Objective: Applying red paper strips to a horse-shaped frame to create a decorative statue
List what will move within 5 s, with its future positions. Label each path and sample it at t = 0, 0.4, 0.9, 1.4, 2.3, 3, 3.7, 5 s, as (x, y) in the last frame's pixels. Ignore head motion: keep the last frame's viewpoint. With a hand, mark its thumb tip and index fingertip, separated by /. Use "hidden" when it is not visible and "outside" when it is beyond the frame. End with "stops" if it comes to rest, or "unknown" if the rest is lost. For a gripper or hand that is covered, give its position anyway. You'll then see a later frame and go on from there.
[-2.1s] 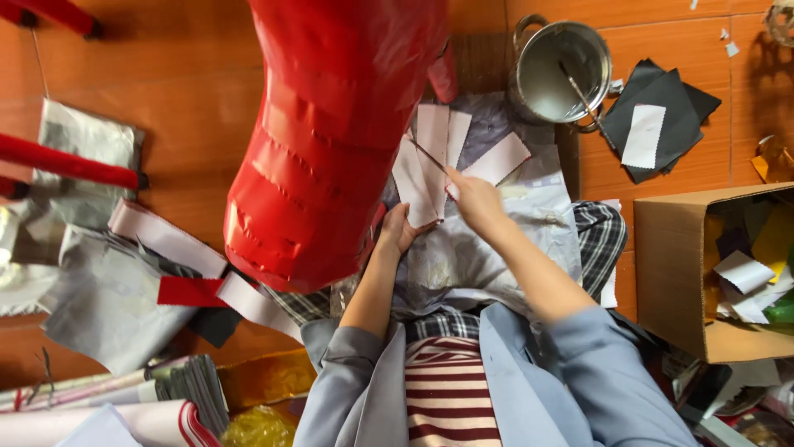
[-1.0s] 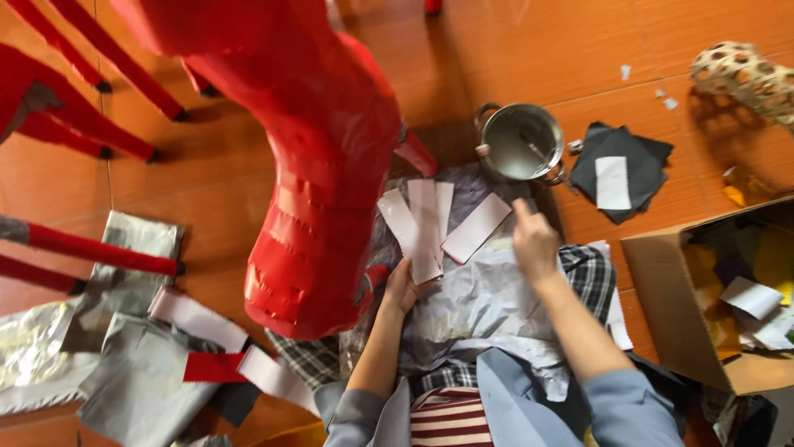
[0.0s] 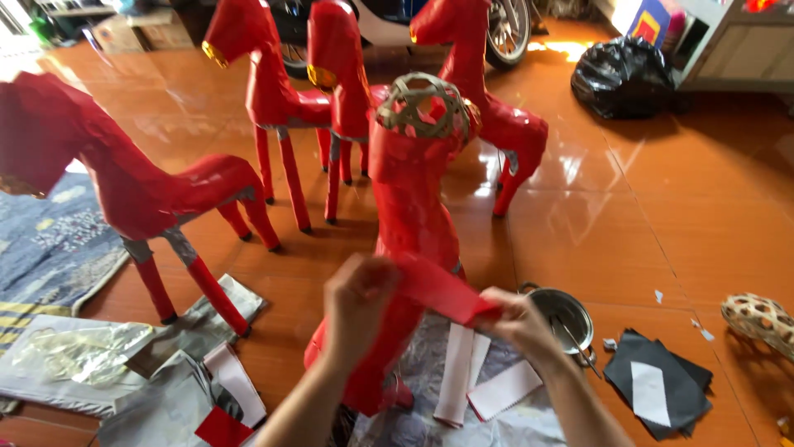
red paper strip with white back: (437, 289) (412, 129) (420, 141) (427, 141) (417, 153) (414, 159) (412, 151) (413, 150)
left hand: (398, 276)/(397, 275) (310, 110)/(315, 113) (349, 111)/(355, 117) (366, 91)/(374, 113) (390, 121)/(397, 120) (390, 127)/(394, 124) (362, 122)/(385, 129) (339, 158)/(364, 160)
right hand: (473, 324)/(467, 314) (506, 159)/(500, 189) (474, 170)/(467, 185) (468, 169)/(454, 183) (456, 162)/(452, 178) (448, 153)/(448, 172) (478, 163)/(480, 154) (433, 201)/(456, 166)

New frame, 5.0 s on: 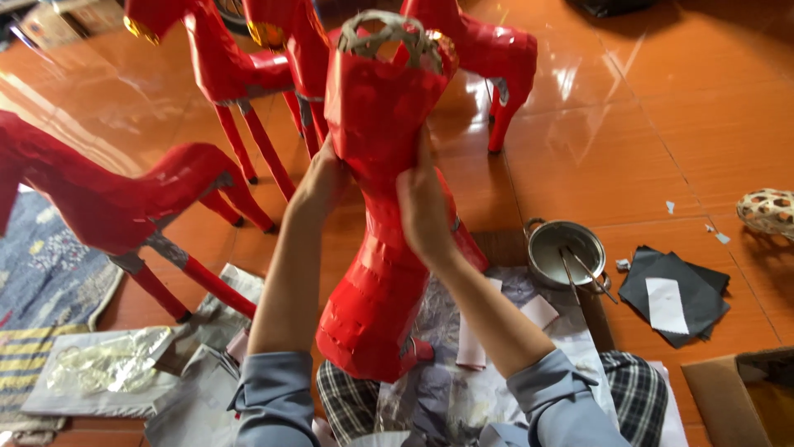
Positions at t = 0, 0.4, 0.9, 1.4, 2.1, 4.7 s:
red paper horse with exposed woven head: (385, 223) (385, 223) (394, 220) (431, 157) (452, 203) (448, 180)
red paper strip with white back: (471, 338) (471, 338) (471, 338) (471, 338) (471, 338) (452, 332)
left hand: (290, 136)/(323, 129) (284, 324)/(297, 339) (399, 384)/(405, 365) (450, 311)/(419, 272) (429, 324)/(418, 301) (455, 342)/(455, 344)
right hand: (404, 168)/(425, 120) (476, 229)/(467, 213) (451, 246)/(444, 236) (440, 245)/(454, 227) (480, 300)/(493, 280) (577, 314)/(565, 316)

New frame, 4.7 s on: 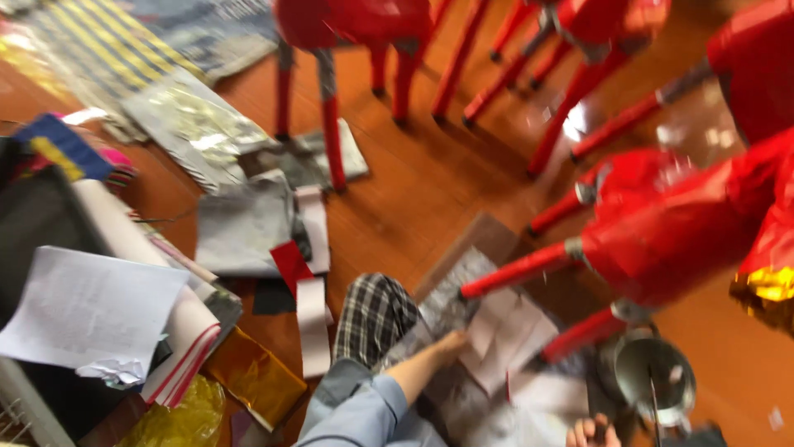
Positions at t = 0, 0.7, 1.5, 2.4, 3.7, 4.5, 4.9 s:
thin glue brush: hidden (516, 314) (470, 393) (520, 334) (667, 402) stops
red paper strip with white back: (486, 333) (491, 328) (490, 324) (490, 327) (602, 339) outside outside
left hand: (477, 340)/(477, 342) (470, 354)/(470, 344) (469, 343)/(456, 343) (468, 345)/(462, 345) (538, 318)/(540, 321) (580, 310)/(601, 310) outside
right hand: (612, 421)/(601, 414) (523, 352)/(519, 337) (476, 446)/(472, 426) (512, 372)/(510, 355) (601, 349)/(599, 345) outside outside

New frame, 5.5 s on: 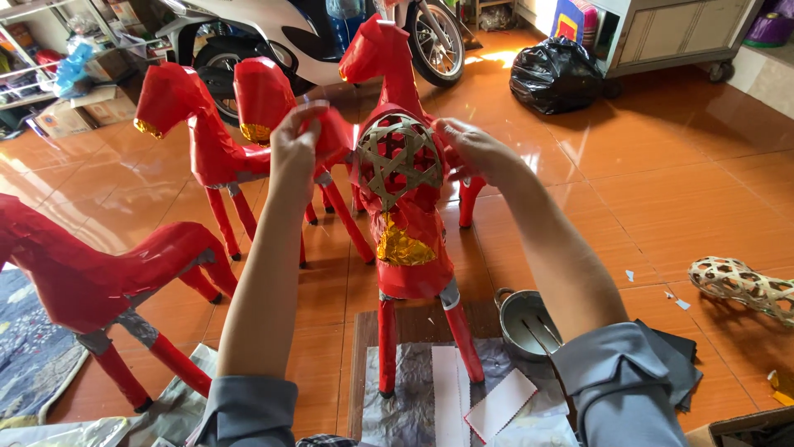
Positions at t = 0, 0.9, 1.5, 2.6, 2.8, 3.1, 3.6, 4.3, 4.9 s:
thin glue brush: (536, 339) (536, 339) (536, 339) (536, 339) (536, 339) (536, 339) (536, 339) (538, 365) (528, 397)
red paper strip with white back: (341, 130) (378, 72) (403, 116) (401, 114) (402, 116) hidden hidden hidden hidden
red paper strip with white back: (447, 395) (447, 395) (447, 395) (447, 395) (447, 395) (447, 395) (447, 395) (438, 398) (437, 409)
left hand: (318, 125)/(324, 107) (284, 43)/(297, 52) (347, 166)/(355, 157) (369, 190)/(358, 162) (367, 189)/(354, 161) (361, 200)/(351, 171) (448, 422)/(430, 419) (445, 444)/(441, 434) (445, 444)/(445, 438)
right hand: (437, 122)/(426, 133) (459, 81)/(462, 77) (443, 138)/(437, 136) (465, 171)/(449, 139) (464, 192)/(457, 156) (461, 206)/(452, 170) outside (542, 389)/(547, 380) (546, 414)/(531, 411)

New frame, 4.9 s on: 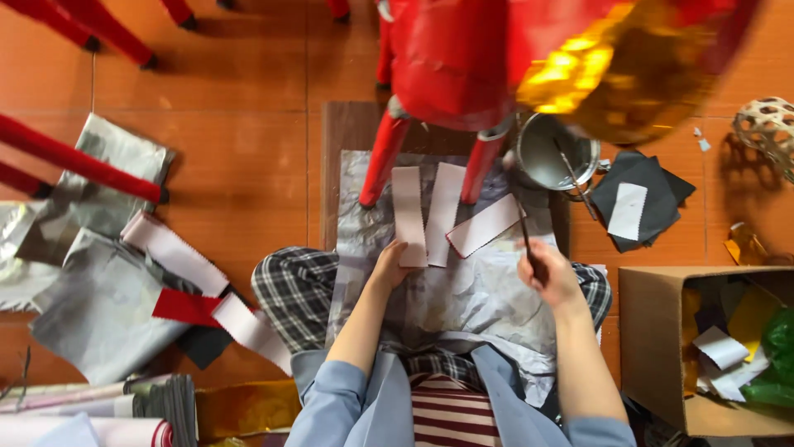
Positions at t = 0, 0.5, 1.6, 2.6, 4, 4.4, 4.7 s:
thin glue brush: (525, 233) (412, 196) (429, 221) (424, 210) (565, 199) stops
red paper strip with white back: (408, 216) (407, 217) (408, 214) (418, 216) outside hidden hidden
left hand: (408, 242)/(407, 235) (411, 247)/(413, 236) (404, 241)/(404, 236) (409, 242)/(412, 235) (368, 185)/(388, 164) unknown
right hand: (532, 246)/(517, 240) (443, 226)/(433, 209) (459, 253)/(446, 237) (449, 236)/(440, 230) outside outside outside

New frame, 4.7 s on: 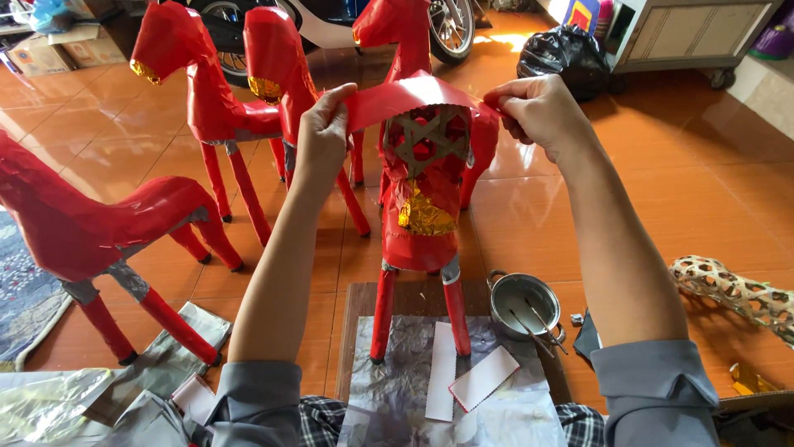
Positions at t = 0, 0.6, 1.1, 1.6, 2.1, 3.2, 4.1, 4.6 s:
thin glue brush: (530, 333) (530, 333) (530, 333) (530, 333) (530, 333) (533, 312) (522, 324) (419, 348)
red paper strip with white back: (416, 93) (426, 88) (430, 86) (428, 88) hidden hidden hidden hidden
red paper strip with white back: (442, 371) (442, 371) (442, 371) (442, 371) (442, 371) (431, 373) (427, 374) (422, 379)
left hand: (344, 108)/(357, 86) (371, 123)/(374, 101) (381, 128)/(385, 115) (393, 133)/(405, 142) (352, 303)/(357, 306) (429, 399)/(428, 400) (430, 401)/(429, 395) (429, 416)/(423, 402)
right hand: (501, 103)/(480, 104) (487, 115)/(474, 108) (476, 123)/(466, 108) (464, 157)/(464, 132) (457, 350)/(456, 337) (547, 325)/(544, 320) (539, 364)/(524, 360) (452, 377)/(439, 365)

